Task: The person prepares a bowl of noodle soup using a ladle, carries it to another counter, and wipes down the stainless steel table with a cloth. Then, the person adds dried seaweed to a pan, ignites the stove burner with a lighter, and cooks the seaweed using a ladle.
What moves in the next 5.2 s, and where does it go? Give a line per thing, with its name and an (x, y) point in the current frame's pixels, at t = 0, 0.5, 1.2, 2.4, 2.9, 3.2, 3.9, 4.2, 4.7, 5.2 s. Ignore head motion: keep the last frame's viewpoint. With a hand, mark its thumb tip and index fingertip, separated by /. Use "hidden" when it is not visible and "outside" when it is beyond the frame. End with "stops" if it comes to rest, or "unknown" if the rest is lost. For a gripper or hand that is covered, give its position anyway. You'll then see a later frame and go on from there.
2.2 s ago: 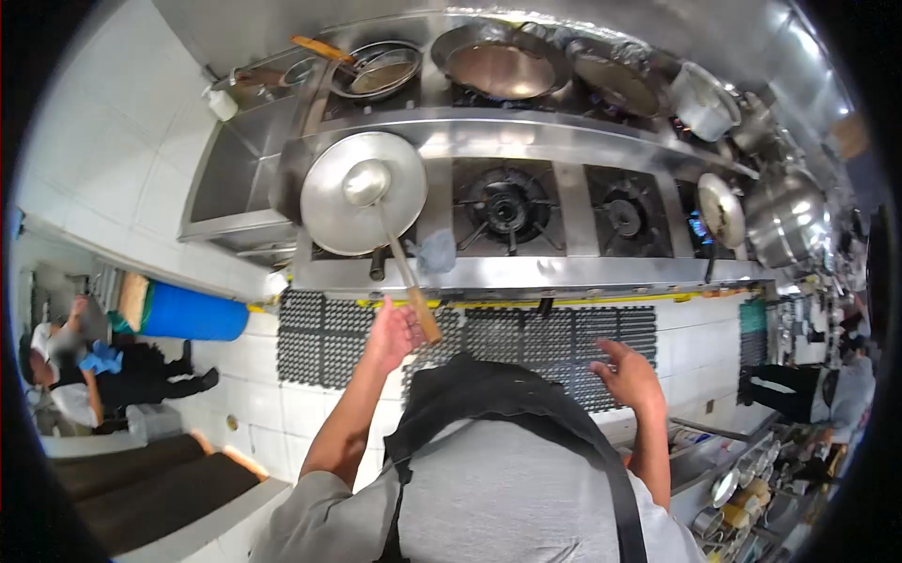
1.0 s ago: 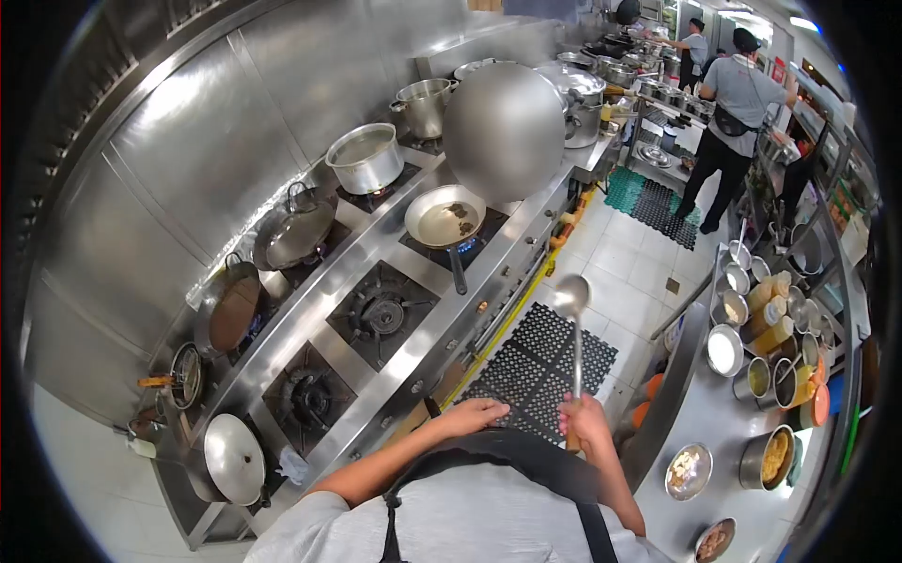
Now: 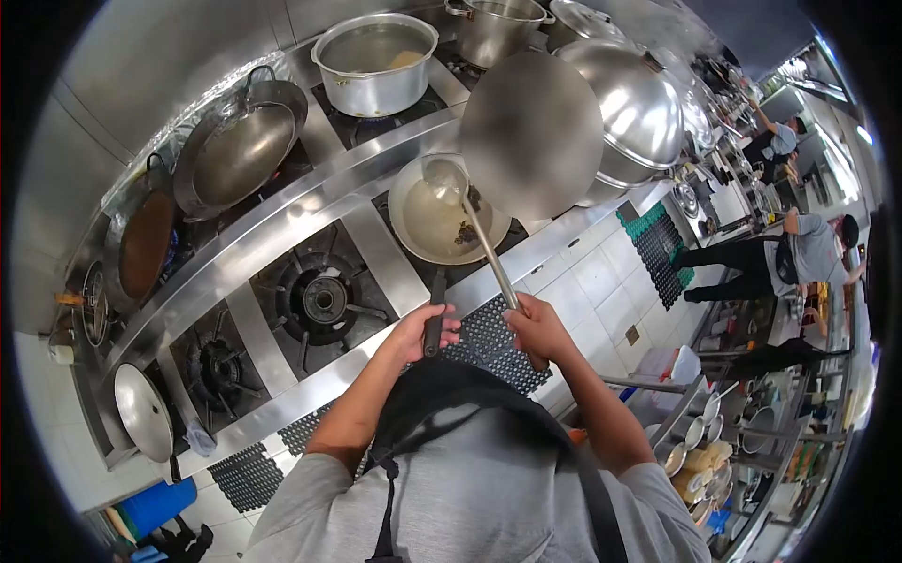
long steel ladle with wooden handle: (483, 242) (498, 255) (528, 185) (442, 29) (501, 92) (522, 194) (521, 247) (517, 240) (480, 92) (406, 57)
small frying pan with black handle: (448, 213) (450, 212) (443, 170) (419, 122) (420, 129) (438, 169) (448, 214) stops
left hand: (441, 306)/(451, 311) (465, 314)/(455, 317) (473, 289)/(459, 288) (438, 236)/(424, 233) (436, 242)/(423, 241) (450, 284)/(437, 280) (457, 324)/(448, 320) (455, 316)/(446, 314) (456, 316)/(449, 316) (385, 375)/(389, 377)
right hand: (507, 314)/(501, 309) (550, 296)/(528, 301) (598, 210)/(572, 225) (454, 42)/(454, 54) (548, 184)/(537, 166) (568, 286)/(560, 268) (557, 329)/(557, 308) (553, 327)/(551, 306) (527, 162)/(513, 161) (427, 83)/(432, 93)

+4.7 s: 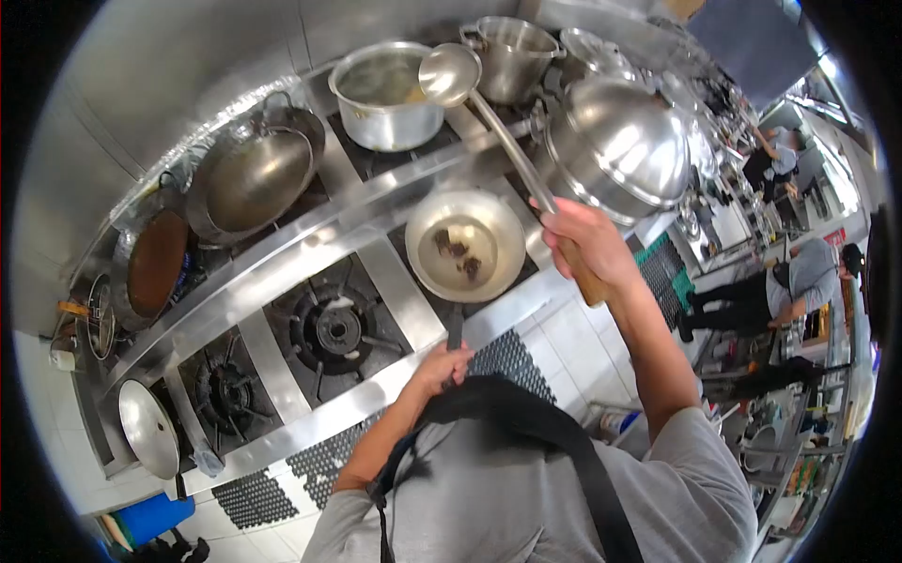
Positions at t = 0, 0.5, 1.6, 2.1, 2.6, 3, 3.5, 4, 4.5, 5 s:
long steel ladle with wooden handle: (507, 144) (433, 100) (542, 212) (542, 275) (532, 279) (518, 288) (506, 306) (516, 328) (541, 341) (517, 352)
left hand: (471, 351)/(464, 350) (399, 406)/(403, 407) (368, 447)/(367, 447) (363, 430)/(364, 433) (366, 434)/(368, 436) (364, 430)/(365, 432) (363, 434)/(363, 437) (373, 454)/(373, 456) (395, 516)/(400, 518) (391, 531)/(394, 528)
right hand: (551, 215)/(536, 212) (453, 128)/(458, 138) (604, 249)/(574, 255) (574, 345)/(567, 333) (566, 355)/(561, 334) (554, 359)/(546, 343) (547, 367)/(535, 360) (565, 370)/(544, 369) (587, 361)/(560, 367) (573, 370)/(542, 376)

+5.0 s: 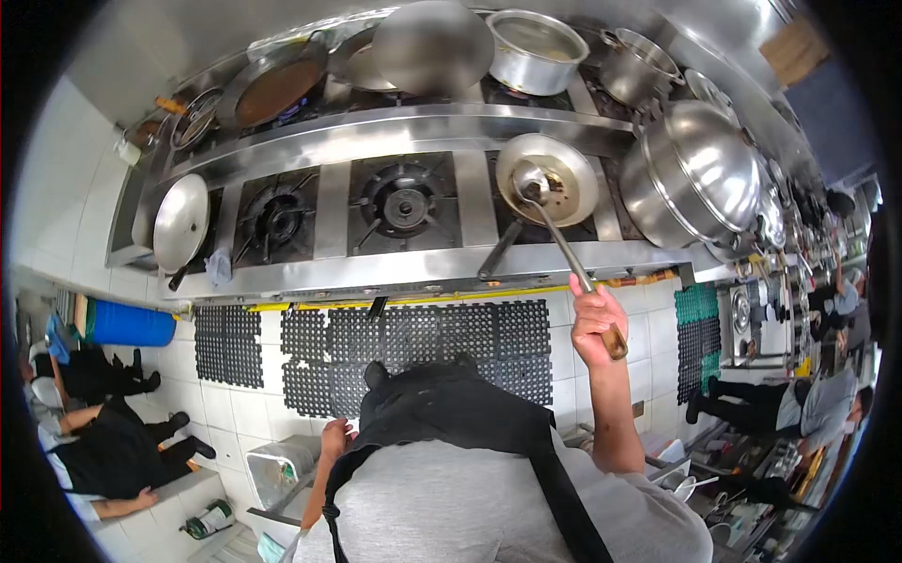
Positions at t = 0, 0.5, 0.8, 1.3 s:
long steel ladle with wooden handle: (561, 243) (430, 254) (299, 295) (213, 415)
left hand: (342, 418)/(347, 418) (307, 430)/(312, 431) (296, 425)/(301, 426) (300, 452)/(308, 453)
right hand: (602, 287)/(574, 276) (499, 323)/(462, 315) (365, 340)/(342, 341) (227, 404)/(237, 408)

